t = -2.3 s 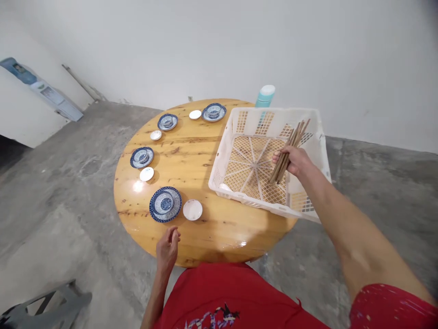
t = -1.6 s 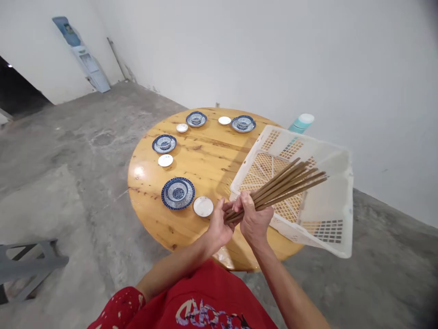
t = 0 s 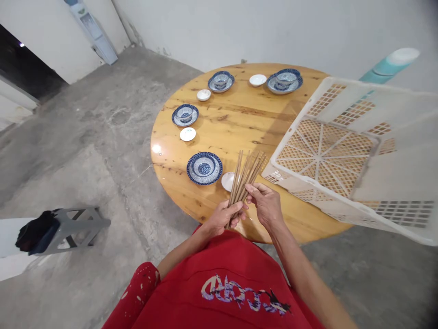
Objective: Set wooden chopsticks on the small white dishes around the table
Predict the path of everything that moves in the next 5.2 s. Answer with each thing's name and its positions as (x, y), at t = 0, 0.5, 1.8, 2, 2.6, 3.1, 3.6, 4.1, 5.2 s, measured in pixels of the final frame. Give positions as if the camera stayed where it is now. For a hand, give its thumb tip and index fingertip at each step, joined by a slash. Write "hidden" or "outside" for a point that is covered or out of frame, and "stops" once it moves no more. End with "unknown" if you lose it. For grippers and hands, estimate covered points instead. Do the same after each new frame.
bunch of wooden chopsticks: (242, 183) (227, 182) (210, 182) (209, 182) (208, 183) (208, 184) (210, 184) (210, 183) (201, 183)
pair of wooden chopsticks: hidden (243, 181) (242, 179) (239, 179) (237, 182) (234, 182) stops
left hand: (244, 202)/(246, 208) (233, 201)/(234, 205) (215, 201)/(216, 206) (216, 200)/(217, 206) (219, 203)/(220, 205) (218, 202)/(220, 206) (220, 202)/(221, 206) (215, 200)/(216, 201) (205, 202)/(211, 210)
right hand: (244, 185)/(248, 191) (235, 184)/(240, 192) (240, 173)/(243, 176) (238, 174)/(239, 175) (235, 177)/(238, 178) (242, 169)/(247, 168) (239, 167)/(242, 167) (246, 167)/(246, 170) (214, 184)/(218, 188)

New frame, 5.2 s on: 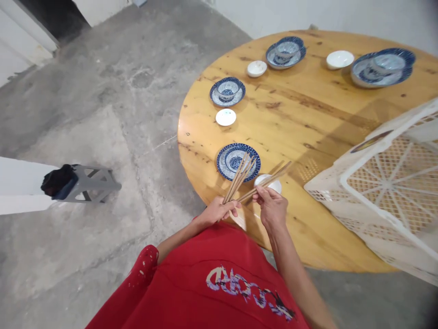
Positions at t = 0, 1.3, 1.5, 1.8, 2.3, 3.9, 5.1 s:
bunch of wooden chopsticks: (237, 180) (204, 209) (198, 205) (180, 189) (143, 159) (209, 102) (205, 104)
pair of wooden chopsticks: (261, 186) (250, 213) (246, 209) (220, 195) (177, 170) (232, 118) (229, 118)
left hand: (240, 203)/(241, 211) (216, 230)/(215, 235) (210, 227)/(209, 233) (187, 207)/(189, 217) (148, 177)/(150, 184) (208, 117)/(207, 121) (203, 116)/(202, 123)
right hand: (255, 186)/(256, 190) (256, 214)/(253, 218) (249, 211)/(248, 214) (219, 192)/(222, 196) (174, 166)/(179, 172) (243, 115)/(244, 114) (243, 114)/(241, 116)

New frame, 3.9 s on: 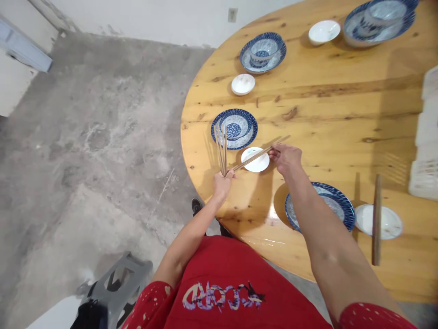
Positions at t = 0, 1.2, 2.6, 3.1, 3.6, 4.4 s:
bunch of wooden chopsticks: (222, 153) (217, 157) (149, 145) (157, 100) (178, 88) (215, 56)
pair of wooden chopsticks: hidden hidden (157, 148) (188, 93) (212, 89) (233, 60)
left hand: (233, 171)/(234, 176) (227, 174)/(229, 180) (147, 155)/(161, 165) (164, 99)/(169, 104) (188, 88)/(190, 89) (207, 60)/(203, 76)
right hand: (270, 145)/(275, 146) (273, 146)/(274, 150) (153, 140)/(162, 146) (186, 83)/(186, 95) unknown

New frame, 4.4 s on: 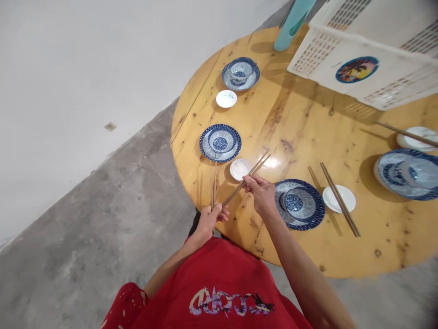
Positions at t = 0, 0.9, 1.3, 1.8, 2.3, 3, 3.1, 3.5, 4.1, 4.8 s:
bunch of wooden chopsticks: (214, 186) (215, 181) (219, 176) (219, 173) (220, 172) (221, 172) (221, 172) (222, 172) (225, 170) (225, 169)
pair of wooden chopsticks: (246, 178) (245, 175) (245, 168) stops
left hand: (224, 201)/(227, 208) (224, 197)/(225, 205) (225, 191)/(228, 197) (226, 189)/(228, 194) (225, 187)/(226, 195) (226, 188)/(226, 194) (228, 189)/(227, 195) (228, 189)/(228, 196) (230, 188)/(230, 193) (228, 188)/(228, 192)
right hand: (244, 176)/(245, 182) (248, 165)/(251, 170) (248, 156)/(253, 159) (248, 156)/(254, 158) (248, 155)/(253, 158) (248, 154)/(253, 157) (248, 154)/(253, 157) (249, 155)/(253, 158) (251, 153)/(256, 156) (252, 153)/(255, 156)

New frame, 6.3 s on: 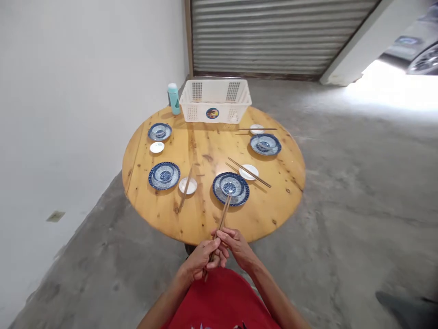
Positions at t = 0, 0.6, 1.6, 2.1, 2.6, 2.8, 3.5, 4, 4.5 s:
bunch of wooden chopsticks: (220, 228) (228, 246) (134, 224) (146, 180) (153, 159) (148, 151) (150, 145) (155, 152) (159, 147)
left hand: (221, 237)/(228, 259) (197, 243)/(215, 246) (119, 225)/(127, 224) (125, 191)/(130, 203) (134, 163)/(139, 174) (130, 153)/(135, 164) (134, 147)/(140, 158) (139, 153)/(138, 157) (143, 151)/(142, 155)
right hand: (217, 232)/(211, 238) (225, 255)/(224, 262) (115, 226)/(121, 232) (138, 178)/(142, 186) (146, 154)/(150, 162) (146, 145)/(151, 152) (156, 136)/(160, 143) (167, 148)/(170, 151) (170, 145)/(171, 145)

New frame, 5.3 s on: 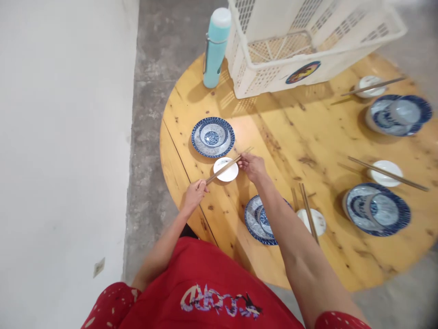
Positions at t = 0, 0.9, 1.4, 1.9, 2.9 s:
left hand: (205, 182)/(207, 191) (205, 183)/(207, 191) (205, 183)/(208, 191) (207, 184)/(209, 189) (208, 185)/(206, 181)

